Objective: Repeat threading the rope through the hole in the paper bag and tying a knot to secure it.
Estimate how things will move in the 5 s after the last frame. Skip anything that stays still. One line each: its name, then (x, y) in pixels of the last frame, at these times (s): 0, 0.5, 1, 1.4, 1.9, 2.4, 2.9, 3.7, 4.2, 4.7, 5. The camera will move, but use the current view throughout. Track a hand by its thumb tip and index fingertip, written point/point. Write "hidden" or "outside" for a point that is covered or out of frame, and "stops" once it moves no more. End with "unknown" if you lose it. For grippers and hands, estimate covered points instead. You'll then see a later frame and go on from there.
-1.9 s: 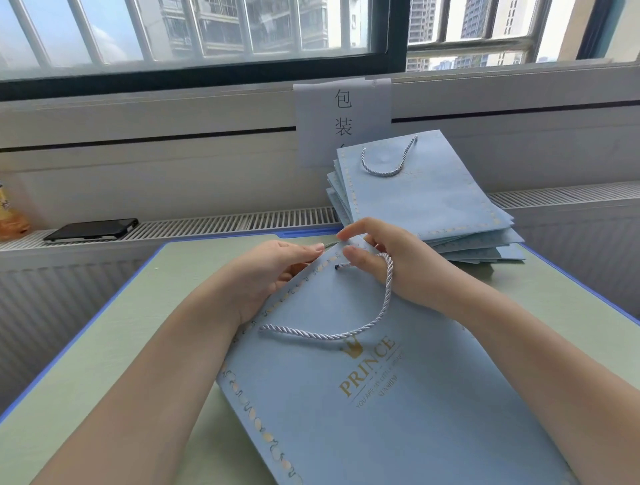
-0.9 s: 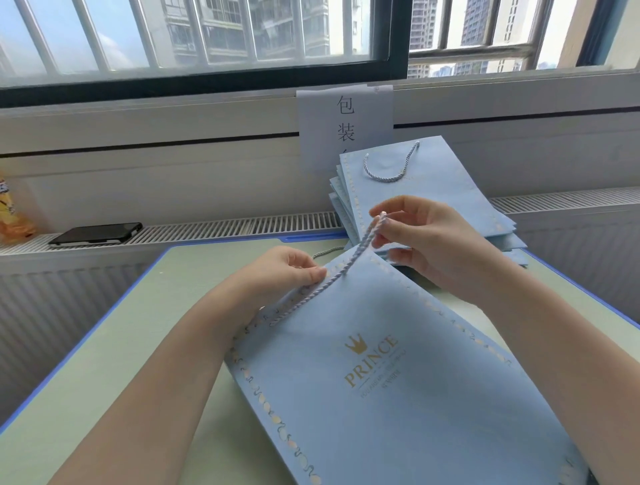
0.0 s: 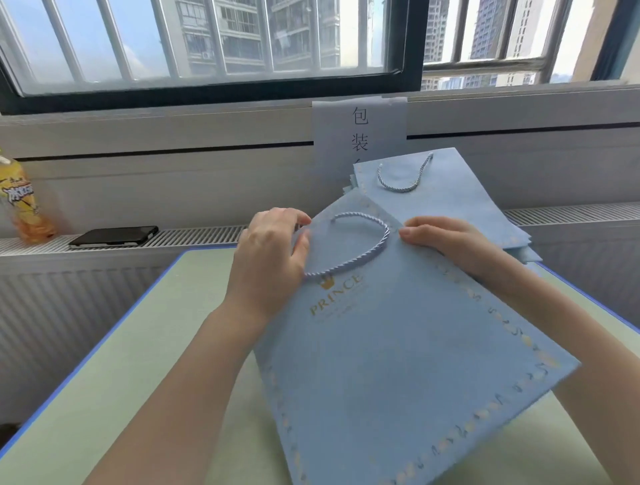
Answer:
light blue PRINCE paper bag: (400, 350) (343, 343) (303, 337) (316, 348) (318, 350) (334, 377) (351, 402) (407, 417) stops
twisted rope with black tips: hidden hidden hidden hidden hidden hidden (402, 231) (386, 257) (371, 232) (368, 267) (363, 251)
right hand: (397, 232)/(399, 246) (355, 251)/(332, 229) (353, 298)/(342, 297) (421, 293)/(430, 302) (419, 302)/(402, 291) (417, 305)/(409, 303) (423, 200)/(416, 189) (403, 219)/(404, 201) (461, 182)/(460, 171) (363, 253)/(355, 262) (358, 264)/(358, 292)

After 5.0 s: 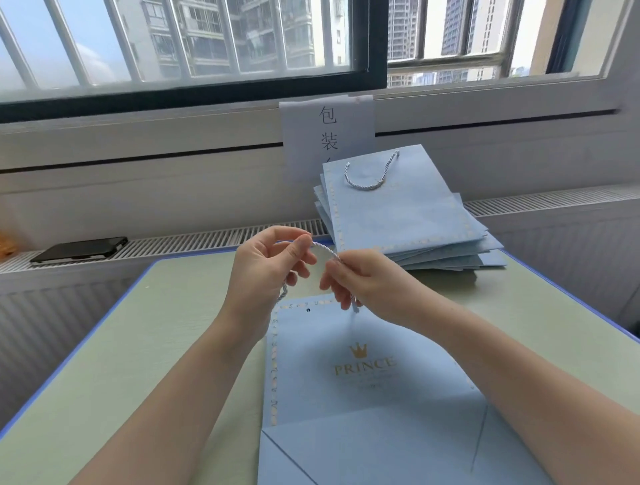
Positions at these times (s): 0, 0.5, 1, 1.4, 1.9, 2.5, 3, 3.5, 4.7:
light blue PRINCE paper bag: (375, 412) (375, 412) (375, 412) (375, 412) (381, 422) (385, 408) (390, 399) stops
twisted rope with black tips: (328, 250) (372, 299) (410, 337) (398, 321) (412, 338) (439, 353) (454, 348) (473, 379) (470, 388)
left hand: (311, 238)/(311, 240) (323, 250)/(323, 263) (315, 258)/(317, 263) (301, 285)/(286, 271) (308, 287)/(309, 293) (311, 266)/(317, 273) (316, 265)/(313, 271) (317, 261)/(314, 268) (320, 261)/(318, 265)
right hand: (325, 263)/(326, 291) (336, 240)/(342, 221) (335, 266)/(322, 261) (345, 248)/(341, 261) (340, 268)/(328, 278) (337, 269)/(337, 278) (366, 229)/(354, 239) (338, 260)/(328, 258) (323, 279)/(326, 261)

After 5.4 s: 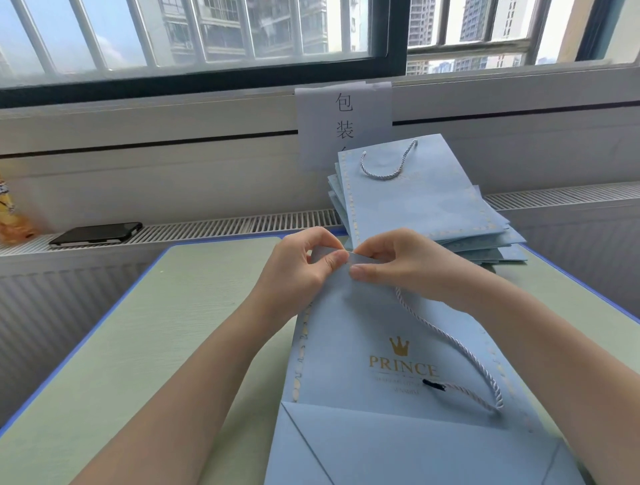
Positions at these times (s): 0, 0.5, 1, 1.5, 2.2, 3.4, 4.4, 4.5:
light blue PRINCE paper bag: (408, 402) (394, 403) (387, 431) (385, 431) (384, 429) (357, 418) (334, 400) (334, 400)
twisted rope with black tips: (455, 343) (448, 343) (447, 383) (446, 384) (429, 392) (411, 363) (374, 217) (379, 224)
left hand: (344, 251)/(343, 256) (343, 247)/(344, 253) (358, 259)/(362, 268) (359, 258)/(362, 267) (360, 260)/(363, 267) (310, 263)/(283, 290) (323, 263)/(327, 259) (326, 281)/(332, 276)
right hand: (346, 271)/(348, 277) (346, 272)/(347, 275) (380, 290)/(374, 307) (374, 295)/(370, 306) (378, 299)/(364, 305) (345, 303)/(361, 310) (432, 189)/(418, 147) (429, 167)/(416, 156)

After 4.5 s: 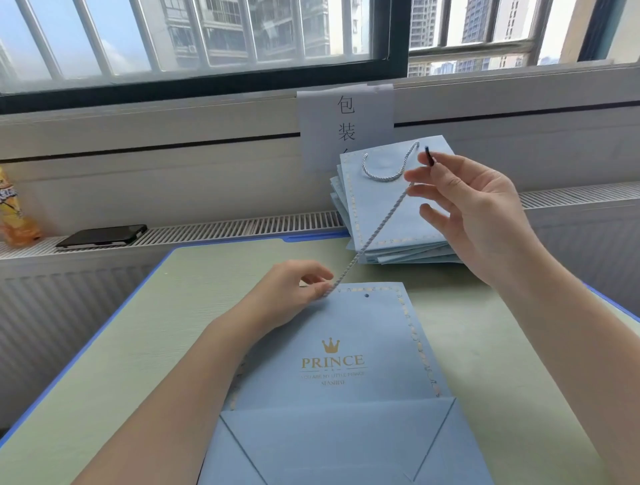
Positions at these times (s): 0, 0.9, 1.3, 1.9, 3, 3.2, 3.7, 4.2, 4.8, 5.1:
light blue PRINCE paper bag: (338, 400) (333, 406) (327, 398) (338, 395) (345, 399) (344, 415) (371, 417) (366, 427) (373, 426) (373, 427)
twisted rope with black tips: (380, 226) (383, 281) (373, 292) (349, 293) (374, 293) (365, 311) (366, 332) (361, 344) stops
left hand: (328, 282)/(334, 277) (320, 299)/(331, 288) (333, 270)/(323, 272) (336, 248)/(325, 247) (354, 260)/(333, 251) (350, 284)/(334, 273) (350, 300)/(354, 279) (341, 310)/(367, 292) (357, 310)/(360, 289) (351, 313)/(356, 302)
right hand: (430, 169)/(417, 158) (381, 212)/(375, 232) (367, 238)/(358, 252) (346, 267)/(349, 277) (351, 241)/(351, 242) (342, 263)/(341, 262) (344, 260)/(337, 260) (338, 267)/(333, 271) (343, 264)/(338, 266) (343, 264)/(338, 266)

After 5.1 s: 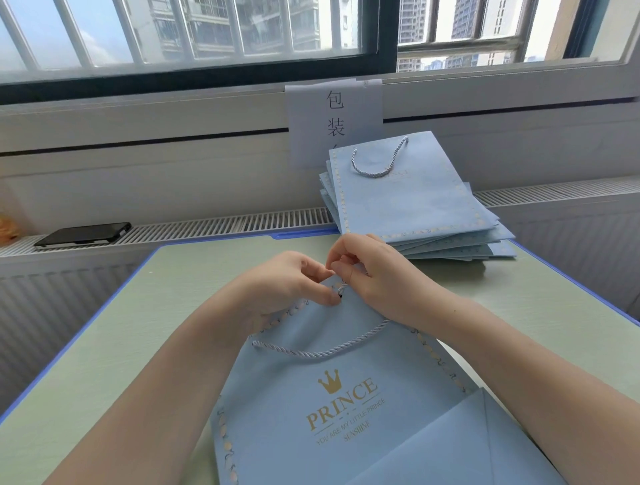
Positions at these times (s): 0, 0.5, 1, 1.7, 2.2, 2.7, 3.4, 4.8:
light blue PRINCE paper bag: (362, 425) (362, 417) (345, 403) (354, 297) (341, 177) (271, 160) (275, 286) (289, 312)
twisted rope with black tips: (353, 342) (354, 332) (329, 307) (318, 207) (316, 105) (314, 156) (311, 213) (321, 247)
light blue PRINCE paper bag: (407, 188) (407, 188) (407, 188) (407, 188) (407, 188) (407, 188) (407, 188) (392, 206)
left hand: (340, 310)/(345, 299) (326, 289)/(335, 270) (306, 278)/(314, 271) (265, 207)/(253, 175) (346, 284)/(329, 201) (256, 192)/(250, 152) (225, 271)/(230, 279) (217, 271)/(213, 265)
right hand: (331, 261)/(326, 263) (329, 250)/(330, 261) (331, 257)/(350, 281) (376, 221)/(358, 217) (396, 164)/(349, 170) (342, 220)/(321, 231) (370, 229)/(360, 230) (365, 262)/(379, 243)

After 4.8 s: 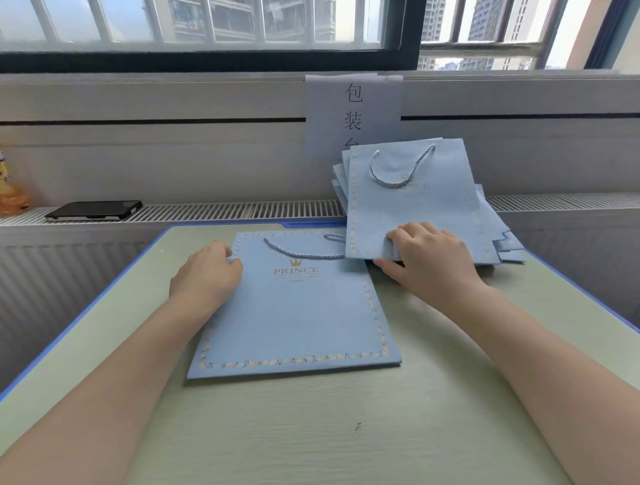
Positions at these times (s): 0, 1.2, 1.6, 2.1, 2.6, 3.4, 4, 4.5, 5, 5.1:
light blue PRINCE paper bag: (297, 300) (390, 338) stops
light blue PRINCE paper bag: (415, 200) (282, 286) (295, 289) (229, 306) (372, 305) (351, 314) (210, 330) (276, 371) stops
light blue PRINCE paper bag: (488, 218) (488, 218) (419, 195) (335, 262) (284, 293) (260, 297) (226, 292) (275, 364) stops
light blue PRINCE paper bag: hidden hidden hidden (419, 198) (419, 198) (367, 182) (318, 277) (280, 281) stops
left hand: (229, 254)/(225, 248) (218, 256)/(230, 261) (221, 255)/(224, 249) (232, 230)/(247, 254) (206, 241)/(204, 260) (204, 248)/(202, 256) (216, 245)/(209, 255) (231, 258)/(212, 251) (226, 255)/(204, 244) (226, 254)/(206, 243)
right hand: (376, 255)/(392, 238) (374, 251)/(391, 229) (392, 251)/(396, 253) (276, 307)/(295, 327) (376, 257)/(383, 224) (387, 204)/(379, 189) (363, 242)/(367, 225) (376, 256)/(383, 224) (372, 248)/(390, 241) (373, 236)/(392, 240)

